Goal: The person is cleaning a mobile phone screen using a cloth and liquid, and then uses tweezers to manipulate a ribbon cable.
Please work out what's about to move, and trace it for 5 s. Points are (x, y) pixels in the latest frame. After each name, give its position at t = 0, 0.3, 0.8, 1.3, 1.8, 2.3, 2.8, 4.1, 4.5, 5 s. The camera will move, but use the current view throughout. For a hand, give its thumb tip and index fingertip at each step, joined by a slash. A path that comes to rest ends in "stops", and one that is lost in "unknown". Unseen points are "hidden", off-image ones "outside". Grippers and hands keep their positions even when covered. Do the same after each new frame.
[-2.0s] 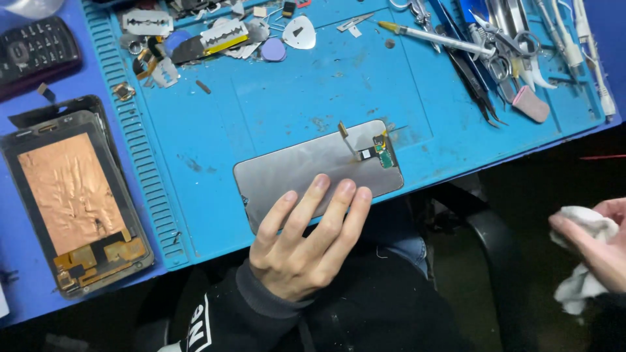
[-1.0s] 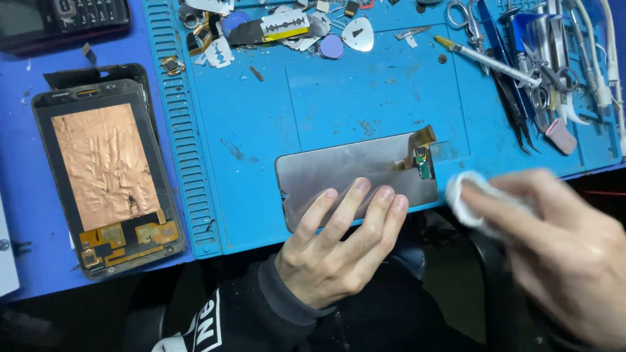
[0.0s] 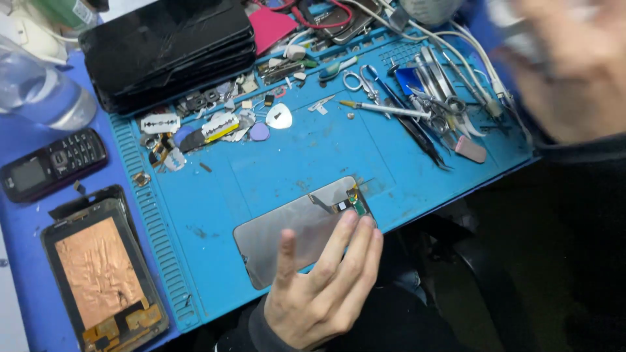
white cleaning cloth: (518, 24) (512, 81) (512, 81) (512, 81) hidden hidden hidden hidden hidden hidden
black curved tweezers: (419, 135) (419, 135) (459, 135) (450, 142) (439, 150) (438, 168) (415, 168) (417, 171) (418, 175) (411, 175)
phone screen's black ribbon cable: (324, 205) (308, 223) (310, 218) (301, 215) (291, 205) stops
left hand: (364, 242)/(383, 228) (360, 243)/(371, 226) (362, 227)/(366, 213) (356, 224)/(360, 213) (353, 212)/(351, 200) (356, 213)/(352, 197) (355, 210)/(356, 195) (353, 205)/(350, 194) (350, 204)/(347, 194) (351, 208)/(352, 200)
right hand: (509, 57)/outside (446, 144)/(465, 132) (487, 159)/(477, 127) (538, 159)/(502, 148) (460, 143)/(467, 129) (447, 178)/(441, 170) (437, 183)/(442, 166) (436, 183)/(442, 165) (429, 187)/(435, 171) (424, 188)/(429, 171)

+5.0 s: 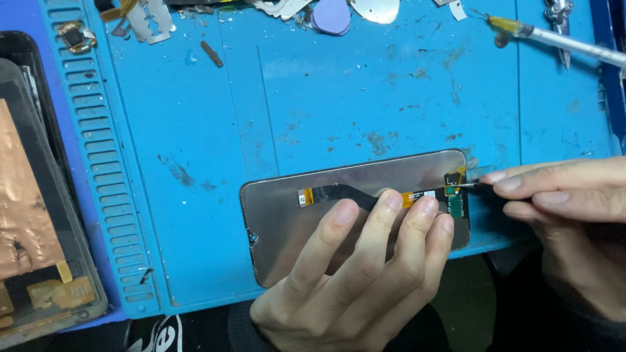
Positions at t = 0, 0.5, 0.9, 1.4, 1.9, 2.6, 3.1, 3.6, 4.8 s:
black curved tweezers: (533, 195) (537, 192) (535, 196) (551, 198) (541, 197) (547, 200) (542, 202) (543, 208) (529, 220)
right hand: (522, 208)/(552, 191) (522, 204)/(533, 185) (524, 213)/(558, 192) (551, 199)/(557, 177) (529, 206)/(519, 203) (552, 215)/(524, 209) (538, 225)/(516, 210) (530, 216)/(509, 204) (517, 230)/(557, 208)

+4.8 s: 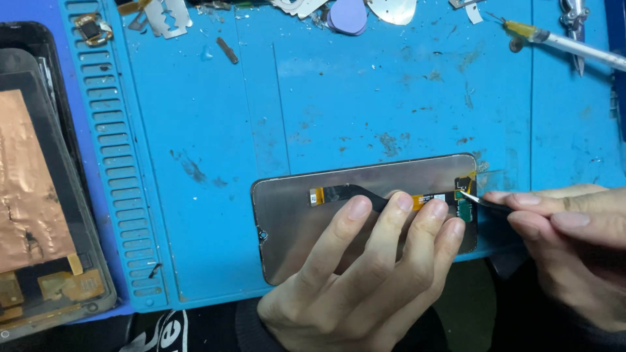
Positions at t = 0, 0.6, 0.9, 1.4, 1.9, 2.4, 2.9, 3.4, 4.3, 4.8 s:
black curved tweezers: (538, 219) (525, 221) (517, 237) (558, 214) (516, 304) (583, 281) (589, 229) (574, 204) (549, 208) (560, 182)
phone screen's black ribbon cable: (361, 192) (354, 192) (355, 192) (357, 193) (384, 192) (380, 189) (380, 189) (380, 189) (348, 185) (354, 185)
small green tape square: (460, 195) (451, 196) (448, 216) hidden hidden hidden hidden hidden hidden hidden
left hand: (433, 219)/(458, 216) (432, 225)/(453, 216) (419, 223)/(453, 217) (441, 227)/(453, 220) (442, 270)/(456, 285) (442, 281)/(449, 300) (443, 316)/(417, 329) (449, 324)/(447, 331) (404, 216)/(442, 197) (412, 220)/(438, 197)
right hand: (525, 229)/(568, 207) (515, 232)/(552, 217) (519, 253)/(544, 233) (564, 222)/(594, 200) (493, 314)/(543, 295) (594, 295)/(623, 268) (575, 242)/(565, 206) (552, 204)/(597, 146) (534, 228)/(511, 220) (559, 179)/(529, 170)

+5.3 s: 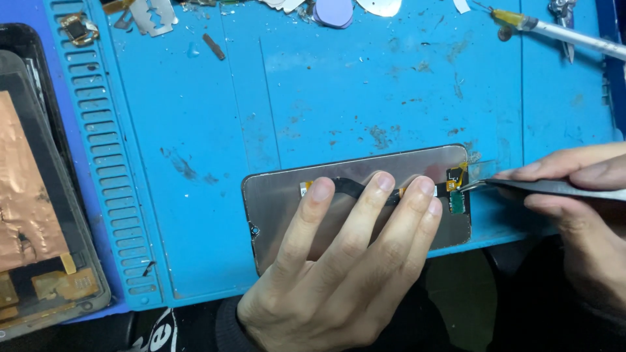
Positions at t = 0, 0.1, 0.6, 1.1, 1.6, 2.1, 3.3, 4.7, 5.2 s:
black curved tweezers: (553, 187) (553, 184) (551, 187) (547, 203) (547, 186) (548, 196) (549, 171) (552, 211) (546, 269)
phone screen's black ribbon cable: (350, 187) (351, 186) (351, 187) (352, 186) (353, 186) (352, 186) (357, 187) (358, 191) (375, 198)
larger green tape strip: (457, 202) (457, 202) (457, 202) (457, 202) (457, 202) (457, 202) (457, 202) (464, 224) hidden
left hand: (410, 223)/(438, 199) (410, 221)/(438, 196) (408, 222)/(437, 198) (409, 224)/(437, 200) (407, 224)/(439, 200) (409, 223)/(438, 199) (415, 227)/(442, 201) (417, 234)/(445, 207) (456, 277)/(478, 275)
right hand: (539, 202)/(518, 186) (541, 192)/(534, 175) (535, 193)/(541, 168) (537, 205)/(550, 179) (531, 195)/(527, 168) (554, 202)/(576, 175) (537, 176)/(520, 187) (552, 205)/(563, 196) (556, 267)/(601, 230)

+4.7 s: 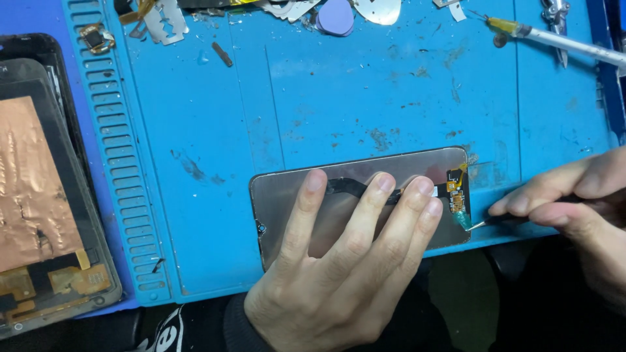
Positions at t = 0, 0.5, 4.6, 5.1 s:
black curved tweezers: (553, 205) (546, 264) (590, 183) (590, 183)
phone screen's black ribbon cable: (352, 186) (392, 201) stops
left hand: (413, 229)/(439, 200) (451, 270)/(471, 267) unknown
right hand: (552, 199)/(563, 190) (556, 262)/(601, 224) unknown

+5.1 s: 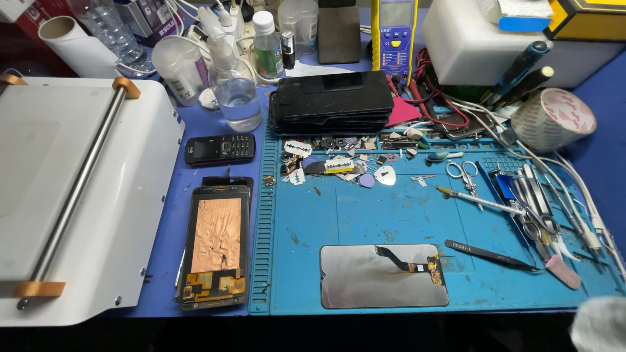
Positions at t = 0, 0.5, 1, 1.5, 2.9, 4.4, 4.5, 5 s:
clear spray bottle: (236, 88) (236, 88) (236, 88) (217, 91) outside (215, 97) stops

